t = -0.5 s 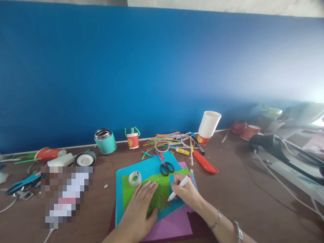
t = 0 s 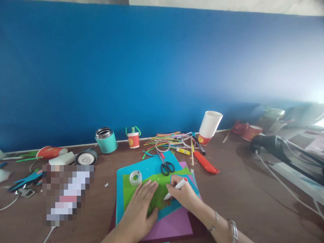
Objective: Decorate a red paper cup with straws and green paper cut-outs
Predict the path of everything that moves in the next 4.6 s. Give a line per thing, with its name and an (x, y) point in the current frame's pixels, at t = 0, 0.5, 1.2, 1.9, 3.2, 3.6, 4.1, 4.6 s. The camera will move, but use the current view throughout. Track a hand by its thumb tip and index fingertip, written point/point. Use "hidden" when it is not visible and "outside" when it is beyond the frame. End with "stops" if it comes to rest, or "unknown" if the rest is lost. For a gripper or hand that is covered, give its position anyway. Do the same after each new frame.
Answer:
white marker with red end: (175, 190) (176, 190) (176, 190) (173, 190) (172, 195) stops
left hand: (152, 207)/(159, 185) (151, 207)/(159, 185) (151, 207)/(159, 185) (147, 200)/(152, 180) (147, 208)/(155, 182) stops
right hand: (168, 186)/(175, 190) (169, 187)/(175, 190) (169, 187)/(175, 190) (164, 186)/(170, 189) (164, 193)/(170, 197) (165, 195)/(171, 198) (165, 193)/(170, 196) (166, 193)/(172, 195)

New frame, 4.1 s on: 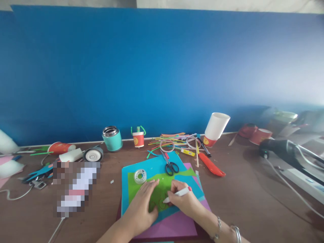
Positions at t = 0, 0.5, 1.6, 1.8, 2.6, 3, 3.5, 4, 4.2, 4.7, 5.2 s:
white marker with red end: (177, 195) (177, 196) (177, 196) (177, 196) (177, 196) (176, 195) (176, 195) (180, 188) (181, 186) (172, 196) (172, 197)
left hand: (150, 207)/(160, 182) (150, 207)/(159, 182) (150, 207)/(159, 182) (150, 207)/(159, 182) (151, 207)/(160, 182) (150, 207)/(159, 182) (150, 207)/(160, 182) (151, 204)/(159, 181) (146, 199)/(156, 176) stops
right hand: (169, 193)/(175, 196) (170, 193)/(176, 196) (171, 194)/(176, 197) (170, 193)/(175, 197) (169, 193)/(175, 197) (168, 193)/(175, 197) (168, 194)/(174, 197) (170, 183)/(176, 188) (172, 178)/(176, 186) (164, 193)/(168, 198) (164, 195)/(168, 199)

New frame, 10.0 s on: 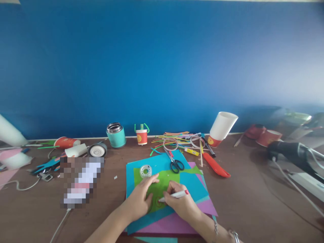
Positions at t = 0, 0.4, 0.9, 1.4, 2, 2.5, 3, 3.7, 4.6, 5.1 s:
white marker with red end: (174, 196) (174, 196) (187, 177) (178, 166) (162, 179) (160, 189) (157, 192) (156, 193) (158, 192) (159, 192)
left hand: (149, 195)/(158, 175) (149, 195)/(158, 175) (143, 184)/(149, 184) (137, 191)/(142, 188) (140, 187)/(143, 188) stops
right hand: (166, 194)/(171, 198) (165, 193)/(171, 198) (179, 169)/(182, 177) (170, 160)/(172, 165) (152, 174)/(156, 182) (151, 188)/(155, 190) (148, 193)/(153, 195) (147, 194)/(152, 196) (151, 191)/(156, 193) (152, 192)/(157, 194)

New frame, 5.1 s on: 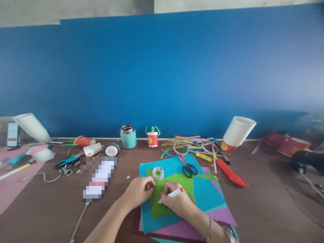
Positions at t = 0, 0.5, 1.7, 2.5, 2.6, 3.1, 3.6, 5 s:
white marker with red end: (171, 196) (169, 197) (174, 192) (173, 192) (173, 192) (175, 191) (175, 192) (183, 178)
right hand: (163, 195)/(169, 198) (161, 197)/(166, 200) (164, 192)/(170, 195) (163, 191)/(170, 194) (164, 190)/(170, 194) (167, 189)/(173, 193) (168, 192)/(172, 194) (175, 170)/(178, 180)

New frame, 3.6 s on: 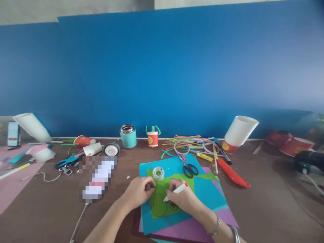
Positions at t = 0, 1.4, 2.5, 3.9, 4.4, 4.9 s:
white marker with red end: (176, 192) (184, 178) (174, 192) (177, 190) (176, 191) (175, 193)
right hand: (168, 192)/(172, 194) (175, 170)/(178, 180) (166, 191)/(171, 194) (167, 190)/(173, 192) (167, 192)/(172, 194) (167, 193)/(172, 195)

